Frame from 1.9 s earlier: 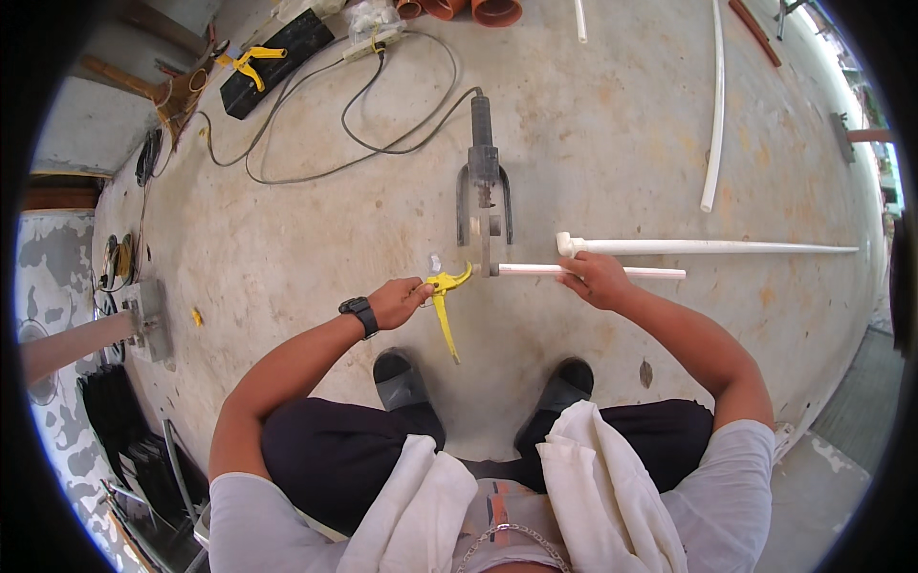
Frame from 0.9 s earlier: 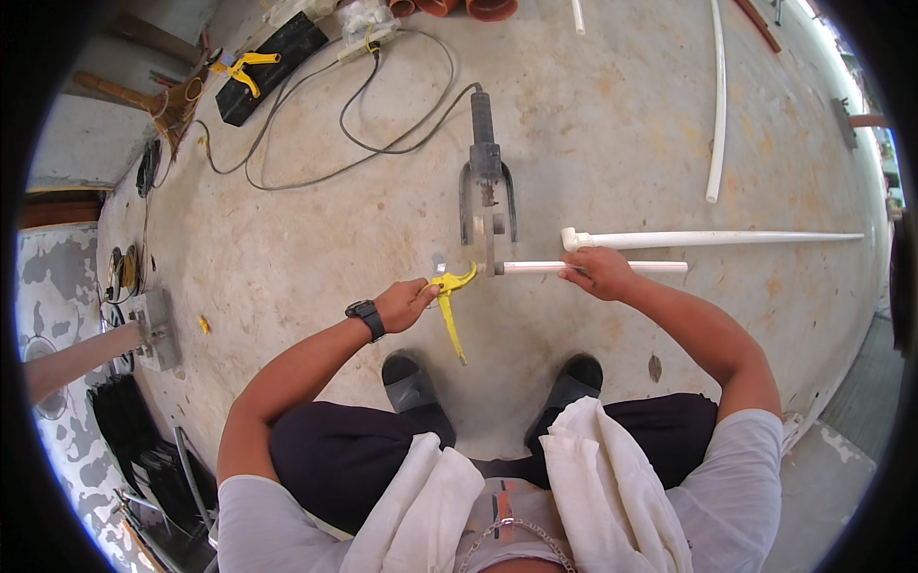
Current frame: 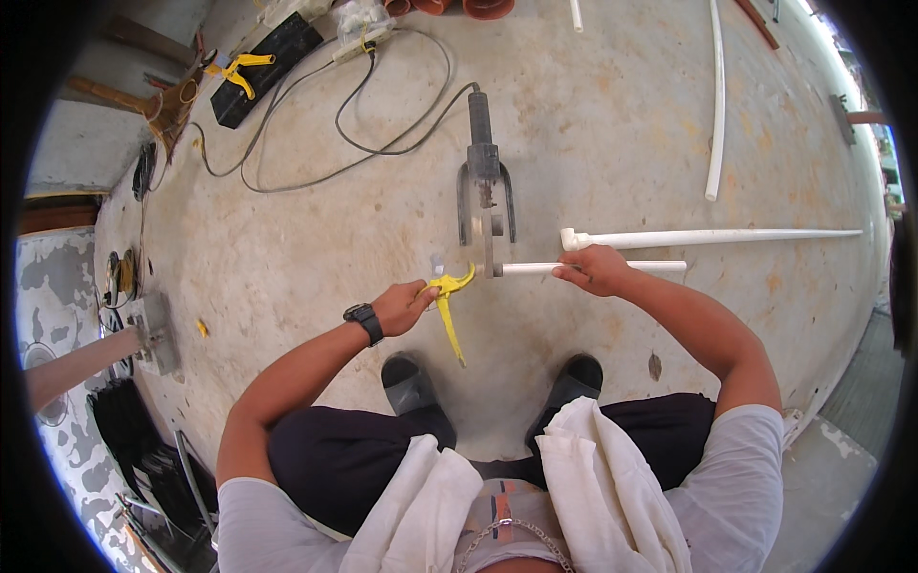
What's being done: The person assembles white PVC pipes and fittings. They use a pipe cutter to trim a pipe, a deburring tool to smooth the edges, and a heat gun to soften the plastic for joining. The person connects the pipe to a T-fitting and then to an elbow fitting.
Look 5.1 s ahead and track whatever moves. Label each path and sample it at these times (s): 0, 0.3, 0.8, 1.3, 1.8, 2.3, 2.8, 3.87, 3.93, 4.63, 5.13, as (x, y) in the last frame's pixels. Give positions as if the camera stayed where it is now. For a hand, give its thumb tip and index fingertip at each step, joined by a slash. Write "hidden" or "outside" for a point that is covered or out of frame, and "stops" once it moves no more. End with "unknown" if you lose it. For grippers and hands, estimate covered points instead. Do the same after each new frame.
right hand: (556, 272)/(566, 272) (557, 274)/(569, 268) (590, 268)/(593, 258) (582, 268)/(585, 259) (577, 264)/(584, 266) (573, 258)/(587, 269) (578, 271)/(583, 256) (576, 274)/(582, 261) (576, 274)/(582, 259) (569, 265)/(583, 266) (570, 270)/(582, 257)

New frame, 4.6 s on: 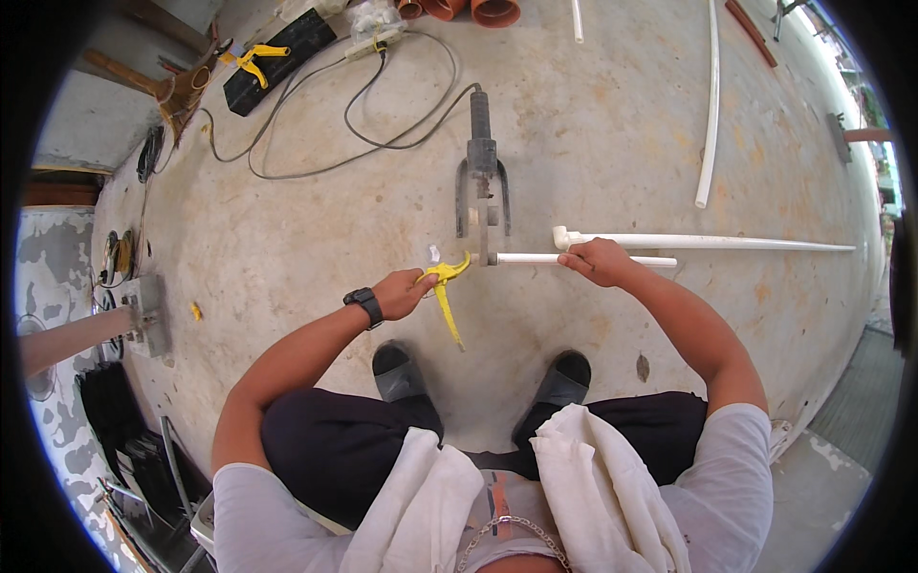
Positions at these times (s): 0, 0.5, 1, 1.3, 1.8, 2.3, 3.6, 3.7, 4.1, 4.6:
yellow pipe cutter: (440, 274) (437, 277) (427, 297) (416, 302) (545, 357) (545, 345) (516, 340) stops
left hand: (435, 276)/(422, 289) (431, 276)/(415, 290) (430, 299)/(404, 303) (407, 313)/(382, 306) (509, 341)/(482, 324) (546, 339)/(518, 332) (544, 255)/(544, 254) stops
right hand: (560, 262)/(574, 265) (561, 268)/(573, 255) (562, 261)/(574, 258) (560, 264)/(571, 254) (560, 265)/(570, 251) (564, 263)/(572, 251) (571, 268)/(576, 252) (572, 269)/(575, 253) (586, 268)/(589, 244) (594, 268)/(596, 255)

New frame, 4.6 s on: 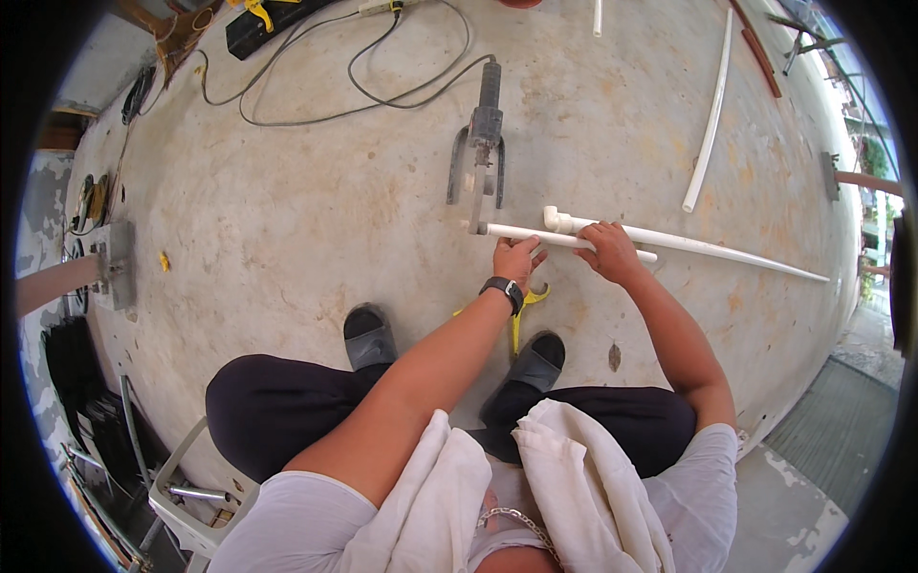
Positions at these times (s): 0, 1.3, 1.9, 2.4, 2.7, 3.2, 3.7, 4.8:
yellow pipe cutter: (526, 301) (526, 301) (526, 301) (526, 301) (526, 301) (526, 301) (527, 301) (696, 295)
short white pipe: (575, 242) (575, 242) (566, 246) (564, 252) (564, 252) (565, 251) (563, 251) (547, 250)
left hand: (534, 233)/(525, 229) (531, 230)/(528, 228) (528, 227)/(522, 228) (523, 234)/(518, 233) (524, 230)/(516, 237) (522, 238)/(516, 230) (519, 231)/(514, 237) (504, 230)/(504, 233)
right hand: (579, 253)/(582, 241) (582, 252)/(584, 238) (567, 257)/(574, 244) (566, 267)/(572, 247) (565, 268)/(576, 250) (565, 264)/(572, 252) (525, 329)/(550, 326) (597, 286)/(621, 272)

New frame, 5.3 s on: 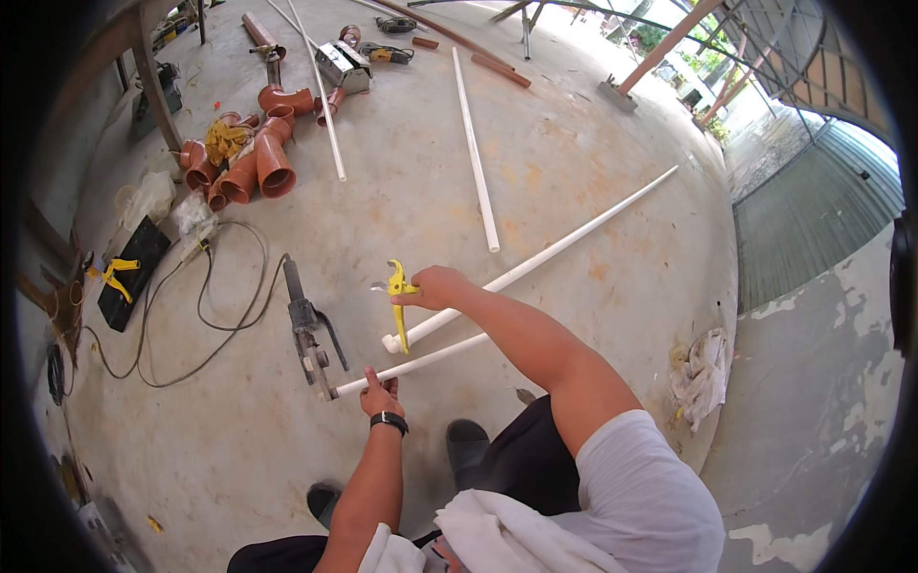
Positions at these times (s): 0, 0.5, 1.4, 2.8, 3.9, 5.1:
yellow pipe cutter: (397, 288) (377, 261) (412, 292) (406, 328) (394, 350) (399, 356)
left hand: (364, 366)/(372, 374) (379, 374)/(376, 372) (381, 360)/(389, 368) (385, 357)/(390, 367) (384, 366)/(384, 368) (384, 369)/(385, 375)
right hand: (392, 301)/(425, 296) (367, 273)/(385, 273) (424, 309)/(430, 286) (422, 344)/(426, 330) (404, 364)/(410, 357) (413, 371)/(418, 362)

